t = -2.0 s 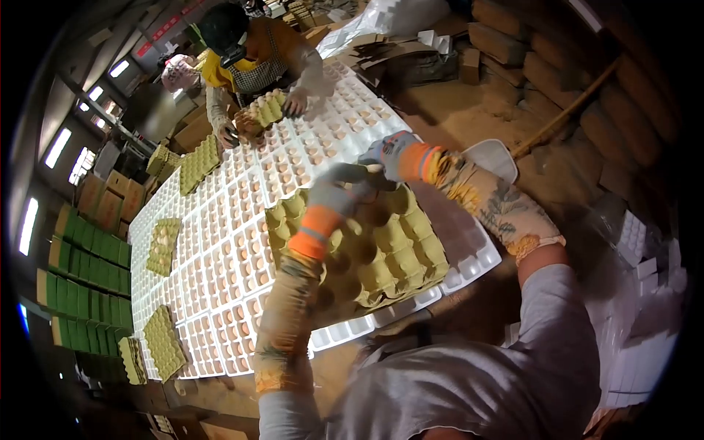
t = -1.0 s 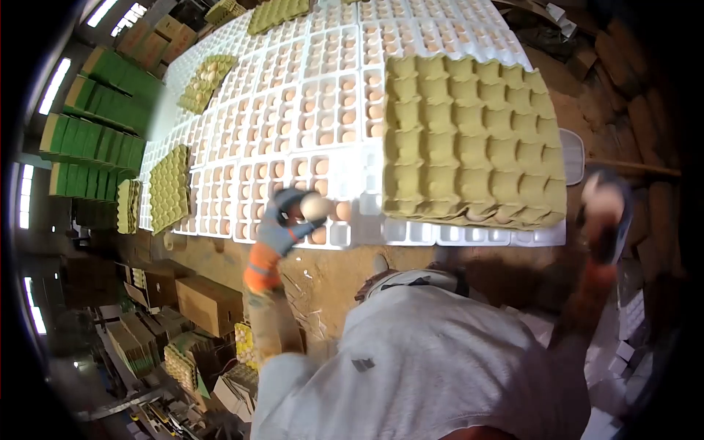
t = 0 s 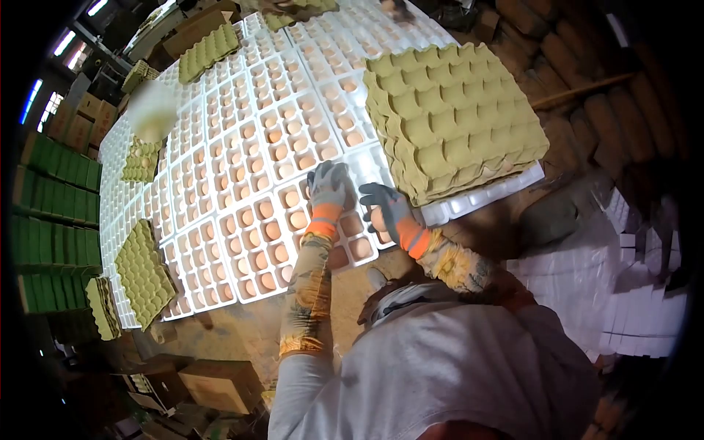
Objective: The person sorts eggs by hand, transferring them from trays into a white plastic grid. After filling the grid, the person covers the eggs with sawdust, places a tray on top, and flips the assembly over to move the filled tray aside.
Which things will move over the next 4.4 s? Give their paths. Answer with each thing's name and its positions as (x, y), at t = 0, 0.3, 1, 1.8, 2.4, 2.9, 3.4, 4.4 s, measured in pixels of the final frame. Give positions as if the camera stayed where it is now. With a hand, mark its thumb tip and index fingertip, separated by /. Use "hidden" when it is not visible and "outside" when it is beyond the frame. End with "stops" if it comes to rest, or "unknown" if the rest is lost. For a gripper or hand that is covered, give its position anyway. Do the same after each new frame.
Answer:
green pulp egg tray: (453, 113) (453, 113) (406, 78) (140, 273) stops
brown egg: hidden hidden hidden hidden (450, 176) (407, 155) (441, 176) (527, 125)
left hand: (333, 175)/(331, 161) (294, 197)/(289, 187) (343, 157)/(330, 145) (159, 295)/(158, 302) (437, 195)/(436, 158) (421, 159)/(407, 141) (460, 161)/(447, 128) (543, 144)/(520, 128)
right hand: (363, 208)/(360, 189) (366, 192)/(354, 175) (546, 95)/(535, 78) (481, 113)/(473, 88) (505, 149)/(498, 129) (481, 147)/(469, 131) (492, 168)/(484, 154) (537, 111)/(531, 100)

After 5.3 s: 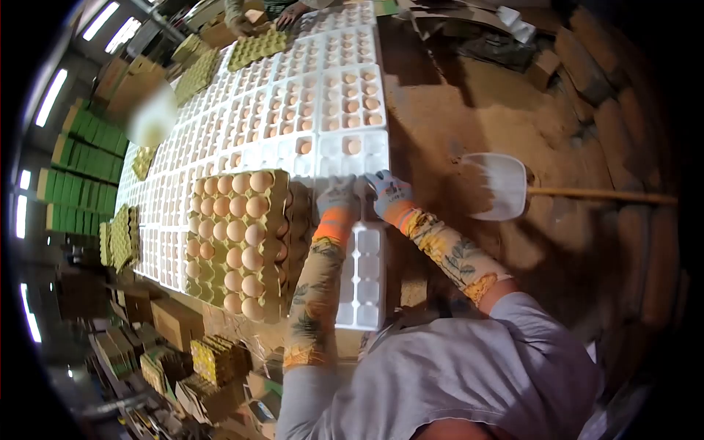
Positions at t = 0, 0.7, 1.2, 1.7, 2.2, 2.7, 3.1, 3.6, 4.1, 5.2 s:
left hand: (351, 195)/(350, 180) (271, 234)/(253, 221) (213, 263)/(204, 255) (233, 273)/(221, 256) (234, 259)/(215, 256) (341, 169)/(336, 154) (342, 191)/(332, 171) (334, 215)/(327, 207) (287, 253)/(264, 248) (190, 305)/(185, 285)
right hand: (370, 194)/(370, 176) (338, 172)/(323, 155) (248, 200)/(236, 200) (236, 209)/(222, 204) (237, 212)/(222, 202) (375, 146)/(366, 130) (333, 145)/(326, 128) (303, 155)/(292, 150) (289, 161)/(273, 152) (215, 190)/(203, 183)

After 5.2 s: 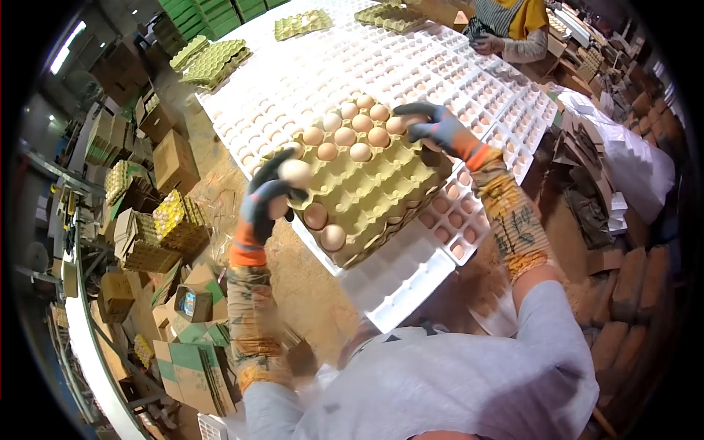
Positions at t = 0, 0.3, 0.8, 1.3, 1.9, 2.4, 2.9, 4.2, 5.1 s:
brown egg: (332, 236) (332, 236) (332, 236) (332, 236) (332, 236) (327, 235) (255, 192) (318, 307) hidden
left hand: (295, 183)/(303, 161) (304, 227)/(316, 200) (365, 292)/(360, 258) (414, 284)/(417, 265) (406, 266)/(403, 246) (346, 240)/(325, 219) (248, 173)/(256, 164) (344, 315)/(336, 288) (370, 309)/(374, 296)
right hand: (410, 127)/(399, 109) (386, 135)/(381, 119) (417, 248)/(427, 228) (455, 253)/(452, 237) (445, 254)/(444, 242) (349, 158)/(361, 141) (349, 146)/(337, 131) (389, 284)/(395, 262) (420, 307)/(421, 292)

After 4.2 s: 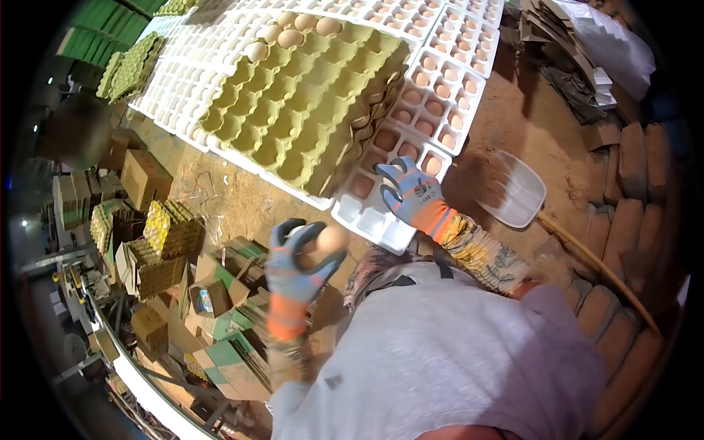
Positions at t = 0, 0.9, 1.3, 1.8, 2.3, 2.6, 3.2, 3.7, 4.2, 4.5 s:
green pulp egg tray: (297, 97) (297, 97) (297, 97) (297, 97) (297, 97) (300, 99) (296, 86) (232, 76) (176, 84) (176, 84)
stack of green trays of brown eggs: (363, 126) (363, 126) (363, 126) (363, 126) (363, 126) (315, 122) (305, 104) (229, 88) hidden hidden
pale egg: (256, 51) (256, 51) (256, 51) (256, 51) (256, 51) (256, 51) (282, 58) (223, 52) (172, 69) (172, 69)
brown egg: (328, 25) (328, 25) (328, 25) (328, 25) (328, 25) (328, 25) (346, 31) (283, 6) (213, 38) (211, 38)
brown egg: (290, 38) (290, 38) (290, 38) (290, 38) (290, 38) (290, 38) (274, 34) (178, 31) (108, 59) (108, 59)
left hand: (339, 251)/(318, 223) (369, 234)/(370, 217) (359, 235)/(351, 214) (342, 211)/(338, 205) (182, 178)/(183, 159) (205, 110)/(210, 95) (242, 78)/(255, 68) (186, 82)/(201, 73) (152, 82)/(161, 74) (154, 81)/(155, 60)
right hand: (382, 198)/(380, 172) (424, 215)/(420, 197) (405, 253)/(401, 226) (382, 237)/(380, 229) (405, 151)/(393, 148) (401, 113)/(398, 103) (406, 116)/(410, 112) (310, 92)/(326, 87) (221, 73)/(241, 62) (182, 45)/(184, 28)

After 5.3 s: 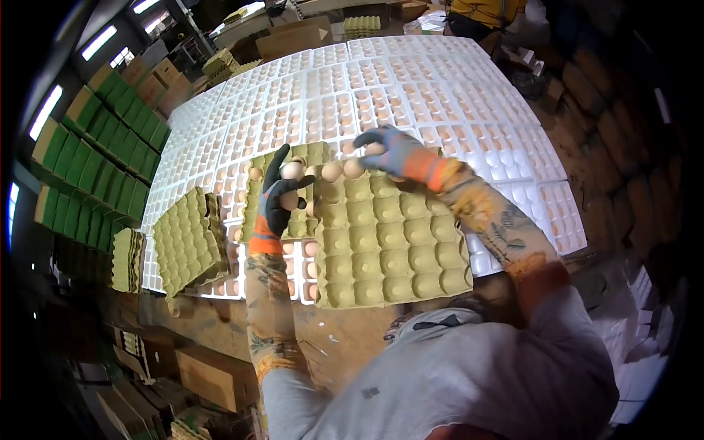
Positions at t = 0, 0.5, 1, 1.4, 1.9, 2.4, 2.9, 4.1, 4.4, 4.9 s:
green pulp egg tray: (391, 233) (391, 233) (391, 233) (391, 233) (391, 233) (325, 245) (205, 260) stops
brown egg: (353, 168) (512, 128) (517, 146) hidden hidden hidden hidden hidden hidden hidden
left hand: (301, 181)/(297, 154) (320, 175)/(317, 156) (496, 173)/(485, 161) (464, 157)/(453, 153) (510, 171)/(507, 148) (274, 297)/(262, 289) (387, 286)/(375, 251) (427, 212)/(430, 184) (465, 191)/(456, 168) (514, 162)/(510, 151)
right hand: (365, 163)/(358, 141) (469, 145)/(470, 131) (492, 167)/(491, 153) (496, 155)/(490, 149) (468, 148)/(463, 136) (474, 184)/(464, 165) (448, 185)/(440, 177) (498, 211)/(488, 202) (531, 168)/(536, 160) (533, 162)/(530, 152)

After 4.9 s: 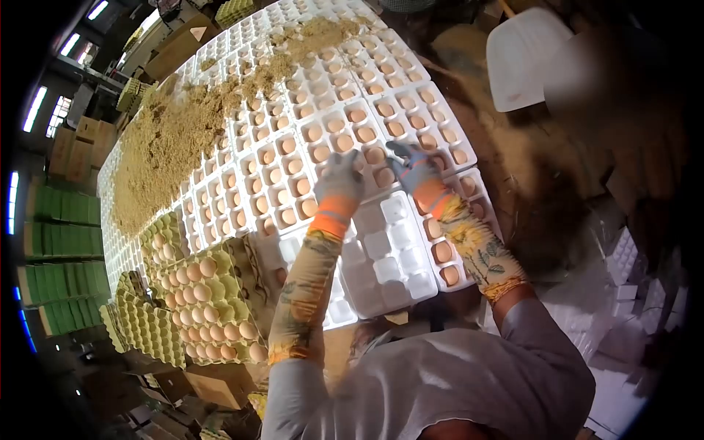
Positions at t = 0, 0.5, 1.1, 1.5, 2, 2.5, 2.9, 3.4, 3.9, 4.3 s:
green tray with a few white and cracked eggs: (162, 247) (162, 247) (162, 247) (168, 263) (133, 196) (229, 171) (422, 163) (432, 160) (415, 152) (352, 232)
left hand: (357, 175)/(352, 156) (361, 221)/(345, 195) (138, 290)/(134, 286) (154, 258)/(152, 254) (100, 178)/(100, 173) (189, 133)/(189, 129) (360, 149)/(356, 130) (286, 274)/(284, 246) (265, 359)/(250, 345) (251, 365)/(227, 344)
right hand: (392, 164)/(388, 148) (380, 199)/(371, 184) (164, 227)/(172, 230) (161, 262)/(175, 259) (174, 221)/(186, 213) (245, 180)/(256, 171) (469, 166)/(471, 152) (475, 148)/(473, 141) (468, 154)/(476, 151) (289, 286)/(277, 268)

